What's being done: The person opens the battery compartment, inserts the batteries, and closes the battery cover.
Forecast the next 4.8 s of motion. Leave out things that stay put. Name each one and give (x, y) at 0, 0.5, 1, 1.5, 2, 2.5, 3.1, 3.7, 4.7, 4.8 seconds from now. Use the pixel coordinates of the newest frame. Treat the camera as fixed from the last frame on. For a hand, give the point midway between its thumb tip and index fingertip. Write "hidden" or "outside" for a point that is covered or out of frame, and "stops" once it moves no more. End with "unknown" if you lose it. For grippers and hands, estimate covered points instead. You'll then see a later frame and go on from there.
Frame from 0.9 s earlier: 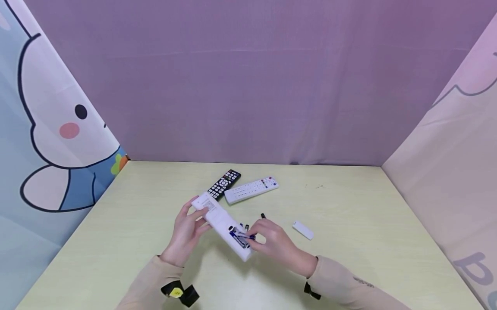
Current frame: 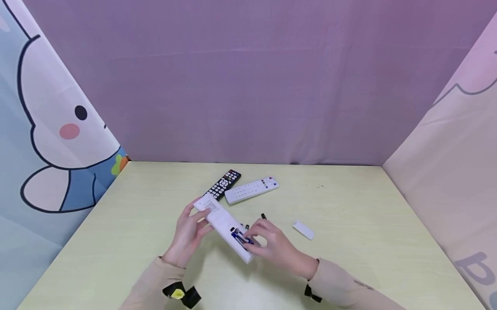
blue battery: (245, 239) (245, 240) (244, 242) (244, 243) (244, 243) (244, 243) (244, 243) (242, 243) (233, 245) (232, 245)
left hand: (202, 206) (202, 206) (204, 207) (204, 207) (204, 207) (204, 208) (203, 208) (201, 208) (194, 211) (193, 211)
right hand: (244, 243) (248, 242) (247, 242) (247, 242) (248, 242) (248, 242) (249, 238) (267, 229) (292, 221) (293, 221)

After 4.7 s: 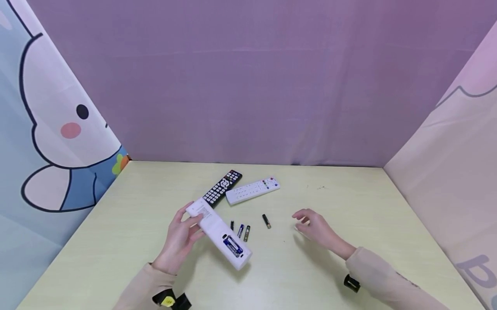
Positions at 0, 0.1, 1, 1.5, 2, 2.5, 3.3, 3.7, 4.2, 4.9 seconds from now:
white remote control: (219, 233) (218, 233) (216, 235) (216, 236) (216, 236) (218, 235) (222, 234) (226, 233) (232, 231) (236, 229)
blue battery: (235, 245) (234, 245) (231, 246) (231, 247) (231, 246) (233, 246) (238, 245) (243, 245) (249, 242) (253, 240)
white battery cover: (301, 228) (301, 228) (301, 227) (300, 227) (300, 226) (297, 226) (287, 229) (282, 230) (273, 229) (263, 231)
left hand: (195, 211) (194, 211) (191, 212) (191, 212) (191, 212) (192, 211) (198, 210) (202, 209) (209, 207) (212, 205)
right hand: (294, 222) (295, 222) (298, 228) (297, 228) (296, 226) (292, 223) (282, 225) (275, 224) (267, 224) (258, 228)

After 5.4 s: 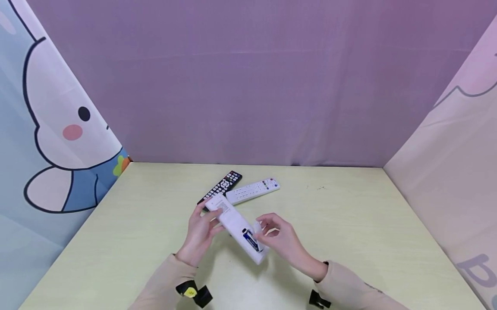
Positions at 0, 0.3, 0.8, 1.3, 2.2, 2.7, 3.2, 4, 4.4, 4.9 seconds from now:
white battery cover: (259, 231) (257, 233) (256, 234) (255, 236) (254, 241) stops
right hand: (254, 229) (252, 230) (252, 233) (250, 235) (247, 240) (247, 248) (249, 247) (250, 251) (252, 249) (252, 247)

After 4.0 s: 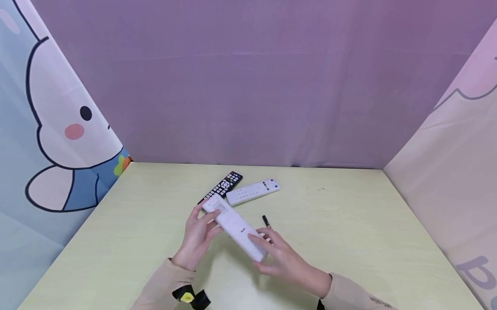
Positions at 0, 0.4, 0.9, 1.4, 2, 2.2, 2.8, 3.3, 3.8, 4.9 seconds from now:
white remote control: (235, 228) (238, 226) (238, 226) (238, 226) (236, 230) (234, 230) (211, 228) (188, 216) (170, 211) (164, 197)
left hand: (211, 206) (211, 203) (210, 202) (212, 201) (210, 202) (209, 202) (197, 194) (186, 183) (182, 183) (176, 188)
right hand: (251, 251) (252, 249) (253, 247) (253, 248) (250, 250) (250, 253) (266, 251) (281, 244) (285, 240) (297, 237)

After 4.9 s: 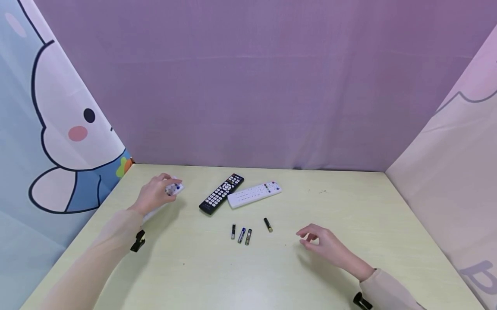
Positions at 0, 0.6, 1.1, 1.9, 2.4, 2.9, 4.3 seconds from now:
white remote control: (165, 199) (168, 200) (177, 198) (153, 211) stops
left hand: (177, 189) (178, 193) (182, 197) (182, 197) (195, 191) (208, 192) (220, 197)

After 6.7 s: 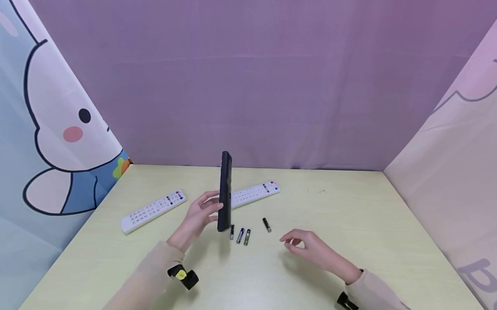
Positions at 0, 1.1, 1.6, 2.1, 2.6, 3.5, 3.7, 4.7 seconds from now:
black remote control: (225, 191) (228, 203) (230, 207) (231, 207) (231, 208) (232, 217) (233, 218) (236, 223)
left hand: (219, 199) (227, 215) (230, 218) (232, 218) (223, 209) (204, 201) (205, 202) (209, 204)
right hand: (282, 245) (256, 236) (250, 235) (248, 233) (249, 233) (252, 244) (254, 245) (256, 249)

